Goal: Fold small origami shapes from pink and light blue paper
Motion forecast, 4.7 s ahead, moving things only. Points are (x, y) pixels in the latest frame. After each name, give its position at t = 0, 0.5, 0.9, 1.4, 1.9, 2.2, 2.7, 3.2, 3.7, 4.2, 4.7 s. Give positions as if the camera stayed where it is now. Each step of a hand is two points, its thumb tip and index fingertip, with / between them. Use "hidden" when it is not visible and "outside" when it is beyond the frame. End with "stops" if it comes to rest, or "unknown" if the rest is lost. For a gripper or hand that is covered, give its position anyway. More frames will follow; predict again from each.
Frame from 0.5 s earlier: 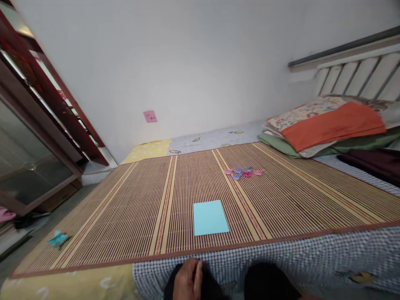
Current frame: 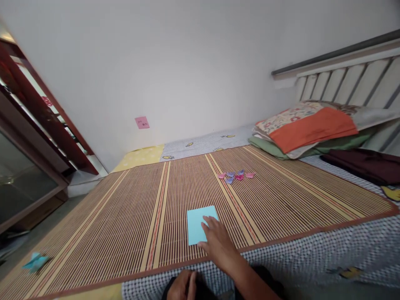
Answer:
light blue paper sheet: (202, 224) (203, 225) (202, 225) (210, 223) (206, 232) (200, 221) (196, 193) (195, 195) (197, 194) (195, 195) (199, 192)
right hand: (199, 243)/(199, 225) (205, 244)/(202, 240) (207, 241)/(204, 247) (217, 224)/(218, 226) (217, 220)/(214, 218) (211, 211)/(207, 209) (208, 182)/(207, 183) (209, 187)/(205, 174) (208, 196)/(200, 191) (206, 195)/(203, 197) (206, 187)/(205, 189)

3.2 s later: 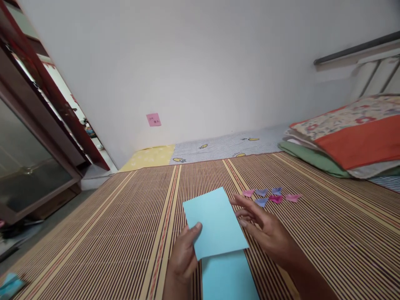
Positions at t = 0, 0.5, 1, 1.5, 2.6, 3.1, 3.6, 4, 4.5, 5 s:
light blue paper sheet: (214, 223) (218, 224) (216, 225) (223, 223) (225, 219) (226, 219) (223, 217) (223, 215) stops
left hand: (202, 222)/(206, 215) (202, 222)/(212, 213) (199, 220)/(206, 212) (197, 220)/(208, 207) (210, 218)/(213, 215) (213, 219)/(215, 212) (211, 217)/(209, 208) (208, 217)/(208, 206) (212, 218)/(209, 208) (212, 219)/(208, 205)
right hand: (239, 218)/(232, 195) (237, 234)/(224, 223) (235, 235)/(230, 235) (235, 218)/(233, 220) (237, 215)/(235, 218) (236, 216)/(235, 219) (241, 209)/(247, 219) (244, 207)/(250, 213) (248, 205)/(253, 206) (248, 203)/(248, 197)

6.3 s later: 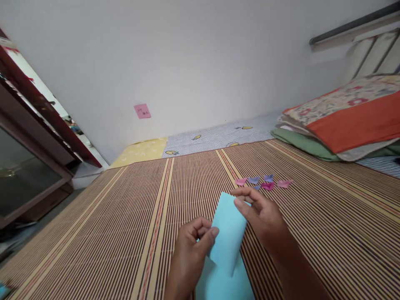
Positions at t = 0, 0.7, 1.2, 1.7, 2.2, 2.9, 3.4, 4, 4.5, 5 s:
light blue paper sheet: (227, 232) (224, 232) (224, 235) (225, 234) (222, 236) (223, 237) (217, 232) (215, 232) (223, 237) (213, 230)
left hand: (220, 226)/(216, 237) (217, 219)/(218, 234) (210, 218)/(208, 202) (211, 218)/(206, 202) (211, 216)/(213, 215) (210, 217)/(212, 226) (200, 215)/(206, 223) (199, 216)/(204, 222) (208, 217)/(212, 225) (198, 214)/(201, 221)
right hand: (235, 199)/(232, 196) (220, 210)/(230, 223) (216, 210)/(226, 224) (217, 207)/(225, 221) (227, 201)/(231, 218) (225, 202)/(233, 220) (213, 211)/(218, 223) (212, 229)/(221, 240) (241, 191)/(236, 205) (212, 221)/(224, 236)

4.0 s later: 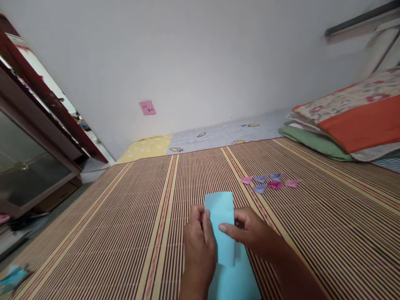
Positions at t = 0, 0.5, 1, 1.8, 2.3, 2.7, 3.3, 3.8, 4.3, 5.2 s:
light blue paper sheet: (222, 227) (230, 233) (220, 226) (214, 223) (222, 228) (227, 232) (221, 197) (213, 199) (211, 202) (211, 202)
left hand: (205, 212)/(210, 218) (214, 213)/(219, 221) (204, 209)/(208, 217) (200, 208)/(203, 220) (207, 211)/(210, 218) (213, 213)/(216, 223) (216, 211)/(209, 199) (200, 205)/(204, 212) (200, 208)/(199, 205) (202, 210)/(200, 204)
right hand: (219, 225)/(227, 236) (249, 188)/(243, 202) (219, 217)/(230, 232) (228, 249)/(237, 251) (223, 226)/(231, 239) (238, 195)/(236, 202) (234, 192)/(232, 194) (225, 201)/(222, 200) (226, 207)/(221, 209) (231, 200)/(237, 202)

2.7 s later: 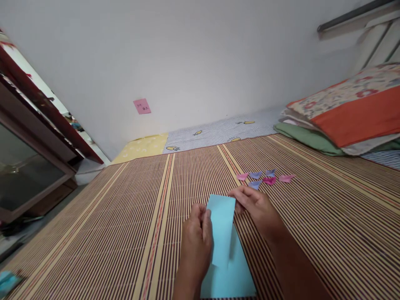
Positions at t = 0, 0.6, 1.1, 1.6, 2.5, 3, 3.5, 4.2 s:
light blue paper sheet: (221, 229) (216, 194) (208, 197) (206, 200) (206, 200) (210, 200) stops
left hand: (208, 210)/(211, 221) (209, 208)/(204, 197) (194, 203)/(198, 210) (195, 206)/(193, 203) (197, 208)/(195, 203) (198, 207)/(195, 204) (198, 207)/(195, 205) (204, 205)/(201, 208)
right hand: (232, 192)/(231, 199) (227, 190)/(226, 191) (219, 199)/(216, 197) (220, 204)/(216, 206) (225, 197)/(232, 199) (234, 193)/(235, 188) (236, 194)/(237, 196) (236, 192)/(240, 196)

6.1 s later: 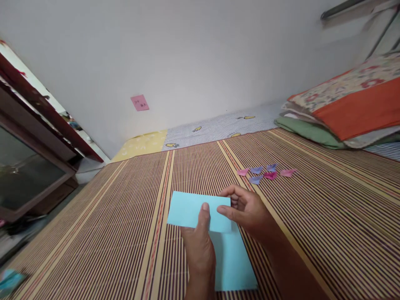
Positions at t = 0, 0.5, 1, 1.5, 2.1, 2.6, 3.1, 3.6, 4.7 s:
light blue paper sheet: (200, 212) (200, 211) (206, 214) (206, 214) (216, 203) (215, 201) (198, 209) (194, 210) (218, 225)
left hand: (203, 202)/(195, 194) (202, 202)/(198, 198) (198, 204)/(197, 201) (198, 202)/(194, 196) (192, 204)/(195, 218) (201, 205)/(201, 202) (202, 201)/(197, 192) (198, 201)/(193, 199) (200, 212)/(200, 203)
right hand: (217, 206)/(220, 200) (216, 201)/(221, 211) (221, 200)/(226, 211) (223, 200)/(227, 209) (233, 193)/(236, 202) (235, 190)/(236, 199) (213, 210)/(219, 212) (209, 220)/(218, 228) (235, 218)/(234, 222)

